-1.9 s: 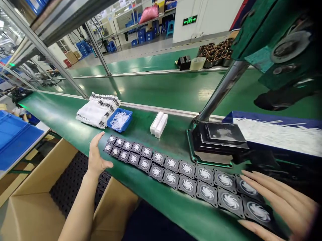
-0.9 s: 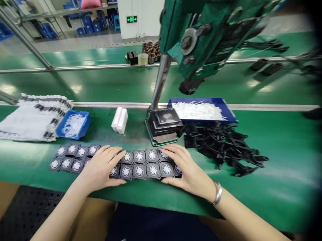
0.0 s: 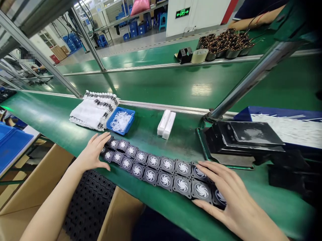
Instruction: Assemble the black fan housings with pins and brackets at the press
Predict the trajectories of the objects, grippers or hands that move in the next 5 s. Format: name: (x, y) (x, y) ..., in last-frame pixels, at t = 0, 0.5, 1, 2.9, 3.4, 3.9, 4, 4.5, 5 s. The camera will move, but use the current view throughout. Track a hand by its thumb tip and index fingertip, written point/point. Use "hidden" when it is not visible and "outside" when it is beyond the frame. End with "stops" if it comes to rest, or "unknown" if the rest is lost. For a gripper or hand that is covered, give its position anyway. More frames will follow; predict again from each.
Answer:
double row of black fan housings: (152, 169) (152, 167) (145, 166) (149, 169) stops
black fan housing with white impeller: (220, 197) (219, 194) (218, 195) (236, 203) (233, 206) outside outside (278, 240) outside
black fan housing with white impeller: (200, 172) (199, 171) (199, 171) (221, 175) stops
black plastic bracket: hidden hidden hidden hidden (296, 187) outside outside (308, 237) outside
left hand: (111, 171)/(111, 136) (121, 174)/(125, 141) (132, 179)/(137, 146) (210, 207)/(217, 190) (239, 221)/(234, 197) outside/(295, 238) outside/(299, 237) outside/(262, 206) outside/(267, 206)
right hand: (196, 197)/(197, 167) (195, 194)/(196, 167) (194, 192)/(195, 166) outside (305, 197)/(294, 187) unknown

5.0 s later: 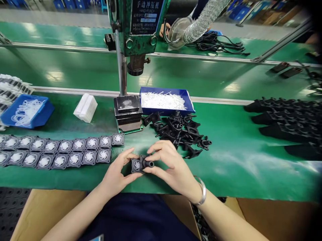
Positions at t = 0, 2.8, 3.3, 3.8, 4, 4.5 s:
black fan housing with white impeller: (137, 165) (122, 100) (123, 98) (121, 96) (124, 104) (155, 139)
black plastic bracket: (147, 163) (125, 94) (126, 92) (124, 89) (125, 98) (158, 136)
left hand: (139, 173)/(134, 149) (127, 99)/(121, 85) (127, 98)/(122, 86) (129, 99)/(121, 85) (132, 113)/(125, 95) (160, 149)/(170, 128)

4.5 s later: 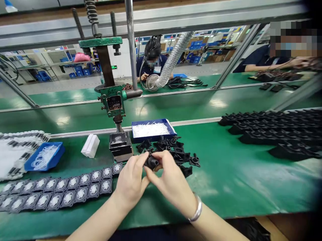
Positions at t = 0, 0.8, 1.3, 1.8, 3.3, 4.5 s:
black fan housing with white impeller: (150, 165) (242, 158) stops
black plastic bracket: (153, 161) (248, 153) stops
left hand: (147, 168)/(145, 151) (121, 149)/(115, 136) (120, 149)/(115, 134) (118, 150)/(115, 133) (119, 148)/(115, 130) (122, 144)/(118, 130)
right hand: (151, 163)/(155, 154) (192, 156)/(191, 150) (126, 159)/(132, 154) (125, 161)/(131, 153) (126, 160)/(130, 155) (141, 153)/(141, 152)

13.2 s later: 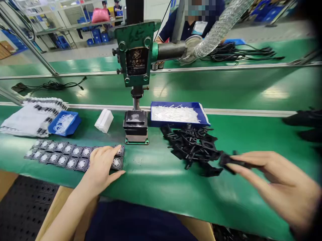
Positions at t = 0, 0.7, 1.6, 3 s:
black fan housing with white impeller: (117, 163) (132, 177) (135, 176) (131, 112)
black plastic bracket: (229, 163) (156, 167) (139, 174) (134, 107)
left hand: (121, 167)/(120, 148) (135, 183)/(136, 163) (144, 184)/(139, 161) (140, 114)/(134, 104)
right hand: (227, 168)/(228, 162) (154, 169)/(155, 165) (140, 179)/(139, 174) unknown

